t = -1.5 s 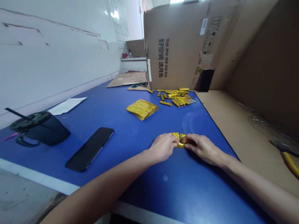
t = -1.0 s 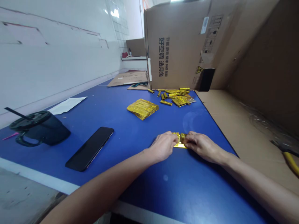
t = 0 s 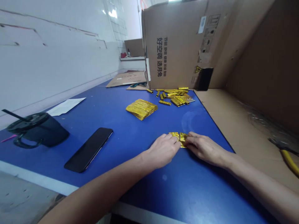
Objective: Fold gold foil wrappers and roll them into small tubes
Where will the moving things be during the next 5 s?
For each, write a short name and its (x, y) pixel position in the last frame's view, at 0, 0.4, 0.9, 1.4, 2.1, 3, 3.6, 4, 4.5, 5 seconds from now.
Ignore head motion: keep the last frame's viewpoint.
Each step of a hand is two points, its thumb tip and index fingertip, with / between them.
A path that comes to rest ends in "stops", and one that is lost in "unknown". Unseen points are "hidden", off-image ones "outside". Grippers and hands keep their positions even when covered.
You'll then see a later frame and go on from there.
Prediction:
gold foil wrapper: (180, 139) (181, 138) (179, 138) (178, 137) (179, 141) (178, 143) (180, 138) (181, 138) (178, 145) (178, 151)
left hand: (175, 147)/(177, 148) (173, 147)/(176, 147) (173, 146)/(177, 145) (172, 147)/(178, 145) (172, 136)/(175, 138) (175, 139)/(173, 139) (175, 136)/(176, 138) (176, 137)/(176, 139) (181, 141)/(182, 146) (180, 148)/(180, 152)
right hand: (188, 145)/(186, 149) (187, 146)/(183, 147) (188, 146)/(181, 146) (187, 148)/(178, 147) (185, 138)/(183, 142) (185, 138)/(183, 141) (186, 134)/(187, 133) (186, 135)/(187, 136) (185, 138)/(185, 141) (184, 142)/(185, 145)

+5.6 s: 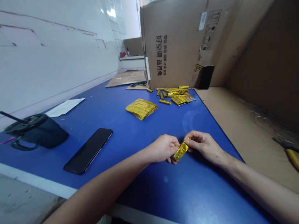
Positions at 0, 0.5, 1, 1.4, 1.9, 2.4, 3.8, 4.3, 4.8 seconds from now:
gold foil wrapper: (181, 151) (182, 148) (184, 145) (183, 144) (183, 154) (188, 156) (180, 141) (178, 142) (177, 142)
left hand: (178, 150)/(180, 151) (179, 155)/(182, 149) (178, 152)/(186, 143) (180, 141)/(182, 139) (183, 153)/(181, 157) (184, 157)/(184, 160) (175, 140)/(175, 141) (171, 143)/(172, 143) (177, 159)/(175, 140)
right hand: (184, 140)/(186, 143) (186, 138)/(187, 141) (187, 136)/(189, 138) (188, 135)/(188, 137) (185, 142)/(185, 143) (184, 142)/(182, 141) (189, 142)/(184, 145) (188, 148)/(185, 152) (186, 151)/(183, 150)

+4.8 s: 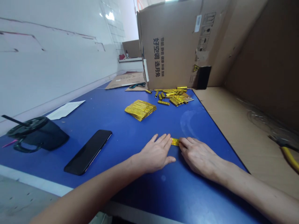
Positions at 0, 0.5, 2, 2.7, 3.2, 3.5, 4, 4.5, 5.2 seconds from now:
gold foil wrapper: (175, 142) (174, 140) (174, 138) (172, 134) (170, 133) (173, 134) (177, 138) (178, 135) (171, 135)
left hand: (175, 158)/(173, 140) (189, 177)/(179, 141) (189, 185)/(180, 148) (174, 152)/(171, 133) (181, 151)/(179, 133) (177, 153)/(173, 132) (196, 186)/(181, 146) (194, 184)/(181, 148) (174, 143)/(168, 137)
right hand: (184, 150)/(181, 149) (185, 157)/(177, 143) (176, 151)/(171, 139) (176, 153)/(176, 136) (177, 155)/(176, 135) (179, 151)/(175, 135) (183, 141)/(179, 133) (177, 153)/(171, 140) (178, 153)/(175, 136)

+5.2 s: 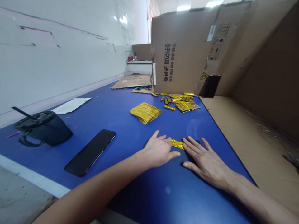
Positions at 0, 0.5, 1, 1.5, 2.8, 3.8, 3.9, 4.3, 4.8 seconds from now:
gold foil wrapper: (177, 144) (177, 145) (186, 147) (186, 148) (183, 145) (181, 143) (179, 143) (180, 143) (181, 145)
left hand: (181, 153)/(173, 145) (190, 175)/(183, 144) (192, 187)/(183, 148) unknown
right hand: (184, 165)/(181, 145) (183, 167)/(178, 147) (188, 154)/(186, 142) (187, 157)/(182, 148) (184, 161)/(183, 143) (185, 158)/(185, 143) (183, 159)/(181, 142) (188, 155)/(184, 144) (193, 152)/(187, 147)

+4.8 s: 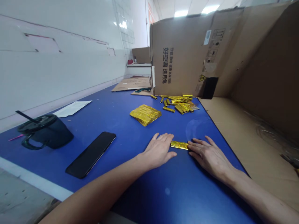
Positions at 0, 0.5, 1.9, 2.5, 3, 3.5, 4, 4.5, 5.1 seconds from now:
gold foil wrapper: (179, 146) (180, 148) (185, 162) (181, 152) (181, 147) (182, 148) (181, 148) (182, 146) (189, 170)
left hand: (176, 154)/(175, 137) (172, 148)/(176, 147) (180, 150)/(181, 157) (187, 150)/(182, 150) (177, 140)/(172, 141) (177, 137)/(172, 141) (174, 139)/(174, 139) (173, 141)/(176, 137) (181, 156)/(185, 156)
right hand: (192, 152)/(186, 148) (190, 154)/(183, 149) (184, 157)/(191, 170) (185, 153)/(186, 165) (182, 156)/(186, 168) (184, 155)/(186, 167) (188, 154)/(185, 146) (185, 149)/(192, 161) (182, 158)/(188, 170)

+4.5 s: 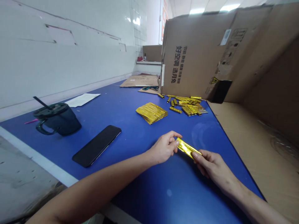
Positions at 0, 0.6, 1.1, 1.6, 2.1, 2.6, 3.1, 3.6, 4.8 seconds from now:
gold foil wrapper: (188, 149) (194, 174) (188, 160) (187, 149) (187, 167) (186, 154) (190, 168) (184, 156) (195, 178)
left hand: (179, 142)/(182, 139) (186, 159)/(190, 159) (182, 148)/(183, 150) (178, 142)/(179, 145) (188, 162)/(187, 163) (180, 144)/(176, 149) (184, 150)/(181, 155) (179, 141)/(175, 147) (186, 155)/(186, 161)
right hand: (191, 153)/(196, 165) (187, 161)/(192, 174) (190, 157)/(198, 171) (194, 152)/(198, 164) (188, 165)/(194, 176) (196, 155)/(203, 169) (193, 157)/(200, 171) (191, 157)/(197, 172) (190, 159)/(197, 172)

